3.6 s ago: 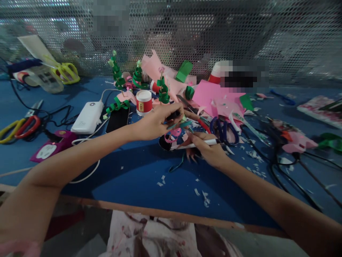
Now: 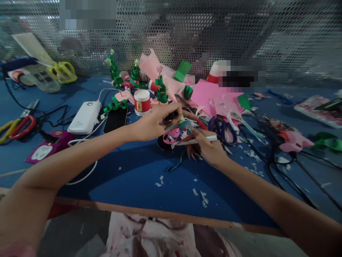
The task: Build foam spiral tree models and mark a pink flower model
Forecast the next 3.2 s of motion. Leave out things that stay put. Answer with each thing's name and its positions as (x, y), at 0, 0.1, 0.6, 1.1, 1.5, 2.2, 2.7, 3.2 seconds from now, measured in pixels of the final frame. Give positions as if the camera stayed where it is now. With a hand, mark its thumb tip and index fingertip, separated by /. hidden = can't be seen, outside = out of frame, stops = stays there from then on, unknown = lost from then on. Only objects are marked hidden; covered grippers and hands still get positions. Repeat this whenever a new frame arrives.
right hand: (190, 128)/(185, 143) (190, 129)/(185, 144) (190, 127)/(186, 143) (190, 126)/(188, 142) (190, 126)/(186, 141) (191, 124)/(189, 140) (190, 124)/(190, 140) (192, 123)/(192, 136)

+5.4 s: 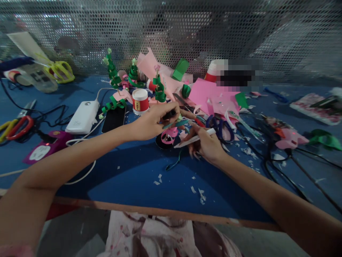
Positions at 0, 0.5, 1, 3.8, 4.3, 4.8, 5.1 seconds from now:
white marker pen: (194, 139) (196, 135) (200, 133) (193, 137) (195, 136) stops
black marker cap: (169, 115) (169, 113) (169, 111) (165, 111) (164, 109) (163, 107) (162, 107)
right hand: (189, 123)/(187, 140) (191, 122)/(190, 137) (196, 119)/(193, 131) (184, 126)/(180, 138) (185, 126)/(180, 138) (188, 123)/(179, 135) (187, 122)/(177, 133)

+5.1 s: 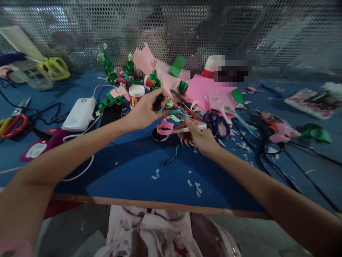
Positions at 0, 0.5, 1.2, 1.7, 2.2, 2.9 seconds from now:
right hand: (183, 117)/(174, 129) (182, 120)/(174, 132) (186, 118)/(178, 131) (187, 115)/(180, 128) stops

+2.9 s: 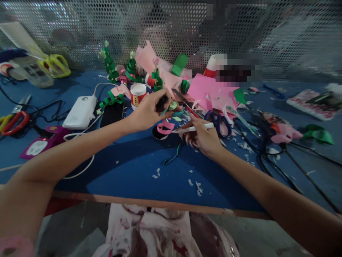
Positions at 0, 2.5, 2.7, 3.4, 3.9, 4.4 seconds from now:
white marker pen: (193, 128) (196, 129) (195, 130) (193, 132) (192, 136) (190, 137)
right hand: (189, 114)/(181, 128) (188, 117)/(182, 129) (187, 117)/(183, 129) (183, 123)/(177, 135) (181, 126)/(177, 139) (180, 128)/(177, 142)

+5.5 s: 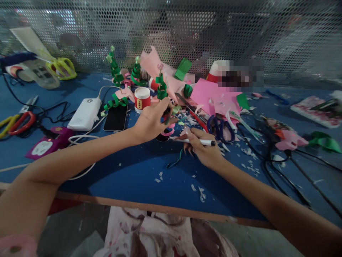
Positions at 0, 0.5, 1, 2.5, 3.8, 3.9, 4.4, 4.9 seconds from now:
right hand: (185, 132)/(180, 146) (186, 130)/(179, 143) (188, 129)/(180, 141) (186, 129)/(178, 141) (185, 130)/(178, 143) (185, 130)/(178, 143) (184, 133)/(180, 146) (187, 127)/(179, 138)

